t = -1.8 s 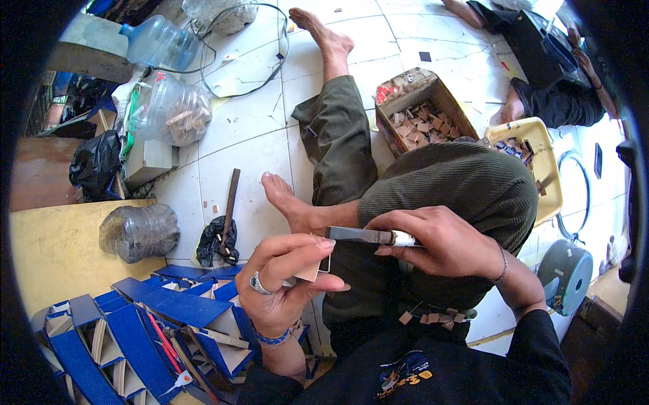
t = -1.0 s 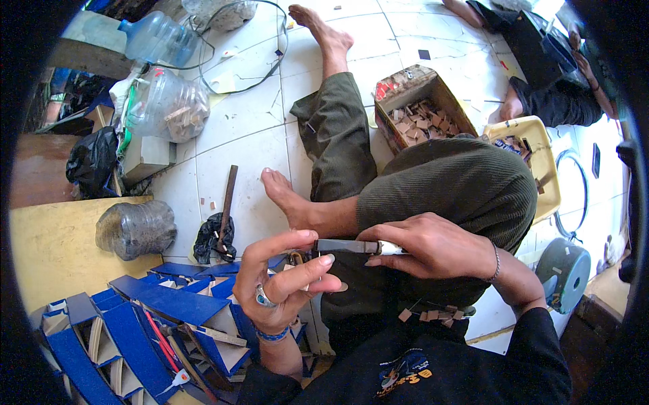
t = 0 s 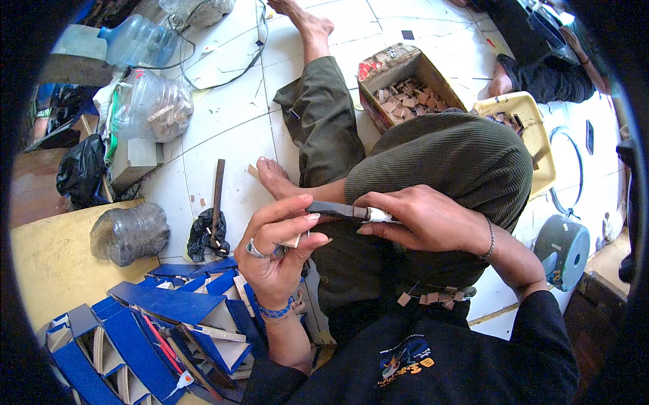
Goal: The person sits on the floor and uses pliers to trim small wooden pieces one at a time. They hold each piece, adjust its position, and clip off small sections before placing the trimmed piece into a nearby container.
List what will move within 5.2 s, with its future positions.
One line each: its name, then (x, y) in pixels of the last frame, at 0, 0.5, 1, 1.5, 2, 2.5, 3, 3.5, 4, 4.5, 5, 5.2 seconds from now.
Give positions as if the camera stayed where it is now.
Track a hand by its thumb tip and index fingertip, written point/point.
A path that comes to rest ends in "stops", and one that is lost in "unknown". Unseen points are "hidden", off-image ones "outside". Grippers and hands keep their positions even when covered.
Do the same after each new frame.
pliers with white handles: (368, 214) (372, 218) (371, 218) (374, 215) (375, 226) (371, 226) (382, 220) (381, 227) (384, 223) (386, 236) (392, 191) (396, 193)
small wooden piece with wire: (291, 241) (292, 247) (293, 244) (287, 243) (293, 262) (290, 244) (289, 253) (299, 230) (317, 226) (313, 233) (302, 216) (317, 189)
left hand: (332, 237)/(309, 217) (332, 240)/(310, 221) (331, 234)/(312, 220) (335, 245)/(298, 214) (321, 246)/(301, 238) (314, 237)/(298, 225) (317, 258)/(281, 255) (294, 243)/(276, 229) (302, 231)/(291, 218) (312, 239)/(301, 232) (302, 232)/(281, 225) (308, 185)/(290, 171)
right hand: (370, 235)/(361, 209) (372, 238)/(362, 213) (374, 233)/(367, 209) (374, 231)/(366, 205) (378, 239)/(362, 211) (383, 230)/(366, 209) (374, 241)/(358, 211) (370, 247)/(351, 218) (369, 242)/(356, 212) (381, 266)/(371, 242) (376, 216)/(372, 196) (375, 218)/(373, 195)

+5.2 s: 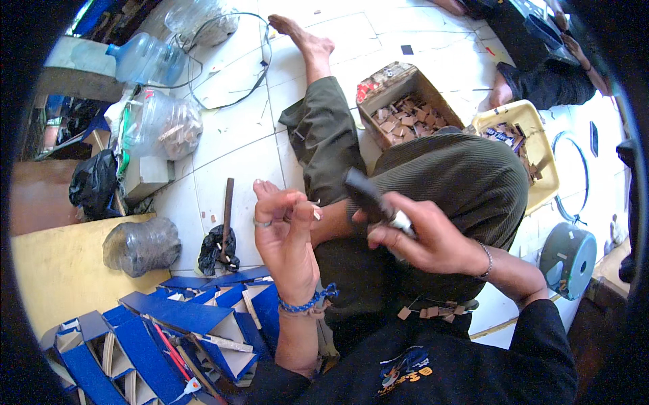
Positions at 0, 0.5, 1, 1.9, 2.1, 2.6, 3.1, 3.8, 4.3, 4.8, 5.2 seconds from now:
pliers with white handles: (390, 215) (355, 265) (356, 238) (424, 271) (398, 272) (399, 227) (388, 223) (389, 240) (378, 248) (396, 225) (400, 237)
small wooden piece with wire: hidden hidden hidden hidden hidden hidden hidden (352, 287) (359, 272) (369, 245) (344, 244)
left hand: (306, 210)/(290, 196) (383, 104)/(374, 94) (357, 195)/(359, 179) (400, 322)/(401, 298) (391, 322)/(394, 299) (407, 320)/(407, 307) (410, 320)/(408, 308) (339, 284)/(337, 279) (350, 266)/(348, 262) (346, 257)/(347, 230) (332, 242)/(339, 229)
right hand: (370, 238)/(369, 216) (360, 280)/(351, 255) (348, 268)/(334, 217) (415, 300)/(388, 279) (390, 303)/(365, 285) (389, 244)/(379, 242) (381, 245)/(365, 230) (378, 268)/(373, 238) (367, 274)/(368, 247) (372, 254)/(375, 229) (385, 261)/(381, 238)

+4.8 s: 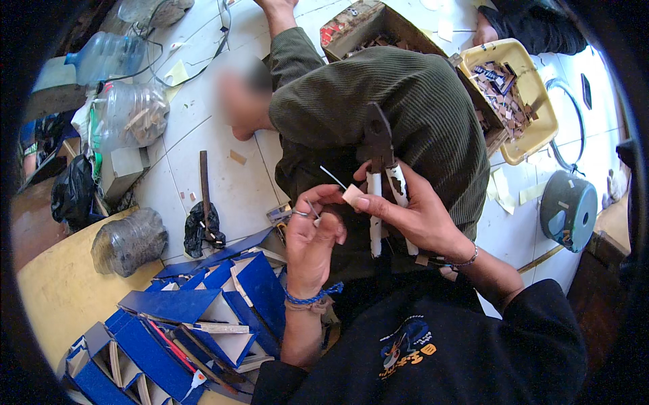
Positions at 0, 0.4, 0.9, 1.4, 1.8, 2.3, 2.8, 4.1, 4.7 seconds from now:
pliers with white handles: (383, 170) (390, 184) (482, 209) (475, 212) (471, 205) (471, 200) (472, 206) (443, 209) (432, 204)
small wooden piece with wire: (354, 196) (325, 198) (330, 201) (405, 238) (408, 230) (406, 223) (409, 226) (376, 221) (370, 203)
small tan wooden piece: (317, 221) (316, 227) (314, 239) (366, 262) (370, 256) (368, 250) (368, 251) (335, 245) (340, 232)
left hand: (328, 213)/(327, 183) (310, 198)/(318, 182) (338, 221)/(326, 164) (431, 268)/(406, 214) (432, 255)/(411, 207) (429, 249)/(403, 198) (432, 250)/(414, 204) (390, 248)/(370, 199) (375, 223)/(364, 182)
right hand: (359, 206)/(360, 177) (374, 213)/(367, 188) (445, 229)/(439, 181) (473, 200)/(463, 157) (473, 205)/(459, 157) (463, 207)/(452, 156) (460, 212)/(443, 173) (425, 238)/(416, 199) (414, 234)/(407, 201)

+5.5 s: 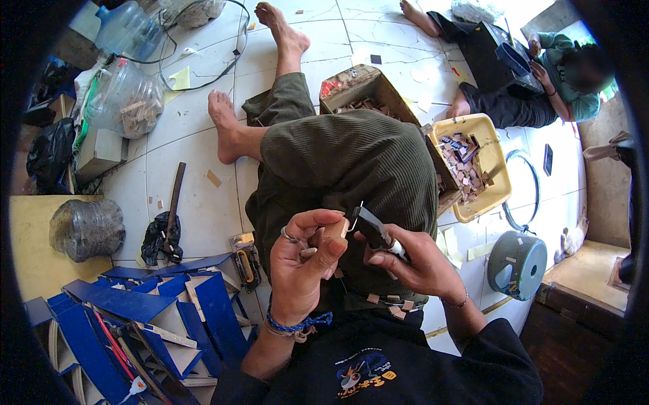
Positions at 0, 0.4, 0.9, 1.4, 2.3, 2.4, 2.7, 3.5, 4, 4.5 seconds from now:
pliers with white handles: (386, 241) (385, 239) (382, 236) (377, 232) (378, 234) (378, 234) (380, 239) (382, 256) (386, 253) (386, 252)
small wooden piece with wire: (336, 230) (335, 226) (332, 224) (327, 215) (327, 221) (327, 222) (329, 225) (334, 255) (336, 269) (334, 265)
small tan wooden piece: (308, 252) (308, 250) (305, 248) (303, 244) (303, 248) (303, 248) (304, 249) (297, 265) (293, 273) (292, 270)
left hand: (337, 245)/(333, 211) (333, 239)/(331, 208) (327, 238)/(327, 208) (321, 225)/(324, 203) (328, 230)/(325, 203) (329, 231)/(326, 204) (332, 237)/(331, 206) (350, 279)/(337, 237) (349, 293)/(340, 251) (348, 291)/(340, 248)
right hand: (369, 264)/(367, 236) (368, 261)/(365, 233) (365, 258)/(363, 231) (360, 253)/(360, 227) (358, 255)/(359, 232) (358, 256)/(360, 233) (358, 261)/(355, 239) (361, 282)/(354, 262) (365, 280)/(359, 249) (364, 278)/(360, 247)

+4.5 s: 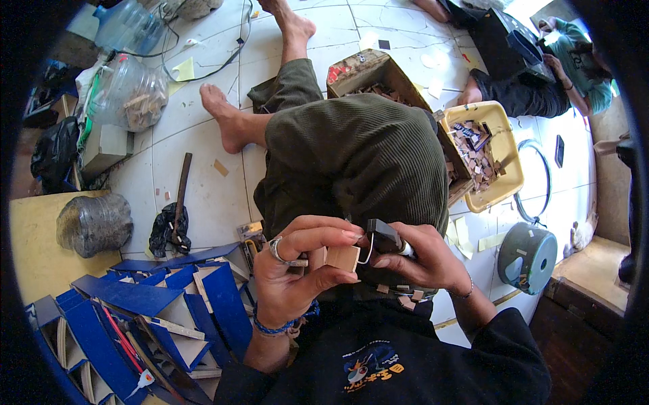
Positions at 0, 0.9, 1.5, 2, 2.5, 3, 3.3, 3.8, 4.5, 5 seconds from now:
pliers with white handles: (396, 243) (396, 242) (387, 241) (384, 236) (384, 233) (386, 241) (393, 250) (393, 259) (388, 257) (385, 256)
small wooden piece with wire: (342, 258) (333, 249) (327, 235) (328, 225) (326, 217) (328, 234) (326, 247) (320, 259) stops
small tan wooden piece: (298, 263) (295, 275) (298, 271) (301, 262) (301, 256) (297, 272) (291, 286) hidden hidden hidden
left hand: (356, 285)/(348, 240) (344, 271)/(327, 223) (337, 254)/(322, 213) (338, 242)/(323, 203) (335, 234)/(321, 195) (335, 247)/(320, 206) (334, 258)/(314, 216) (349, 274)/(335, 245) (350, 267)/(333, 232) (345, 263)/(331, 230)
right hand: (373, 269)/(370, 237) (374, 264)/(371, 231) (366, 262)/(367, 233) (364, 255)/(365, 231) (364, 251)/(366, 231) (364, 258)/(368, 231) (373, 259)/(377, 229) (379, 268)/(375, 230) (371, 268)/(368, 234) (366, 264)/(366, 233)

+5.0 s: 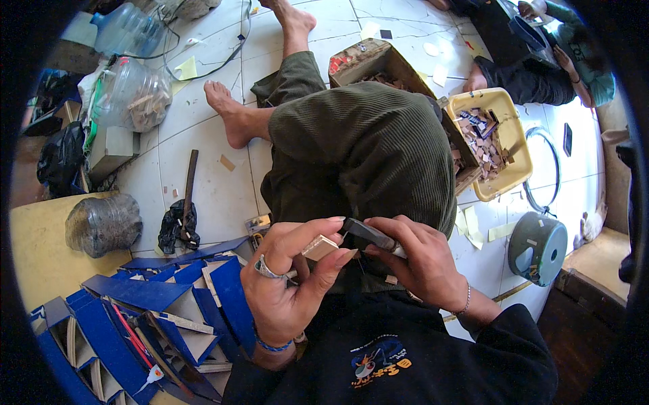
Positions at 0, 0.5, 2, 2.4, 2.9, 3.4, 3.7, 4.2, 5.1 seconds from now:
pliers with white handles: (391, 245) (391, 246) (375, 233) (377, 232) (387, 247) (382, 260) (388, 242) (381, 242) (377, 248)
small wooden piece with wire: (319, 248) (317, 246) (317, 232) (314, 227) (321, 237) (319, 234) (314, 240) (314, 232) (324, 235)
left hand: (349, 252)/(334, 218) (346, 254)/(330, 221) (341, 237)/(327, 212) (335, 229)/(323, 207) (349, 243)/(334, 218) (344, 247)/(335, 223) (336, 247)/(324, 219) (334, 245)/(318, 213) (338, 246)/(319, 211)
right hand: (373, 254)/(371, 222) (371, 257)/(369, 227) (359, 249)/(358, 223) (358, 248)/(360, 219) (364, 267)/(366, 240) (364, 284)/(363, 269) (368, 260)/(359, 238) (362, 255)/(356, 238) (359, 268)/(353, 243)

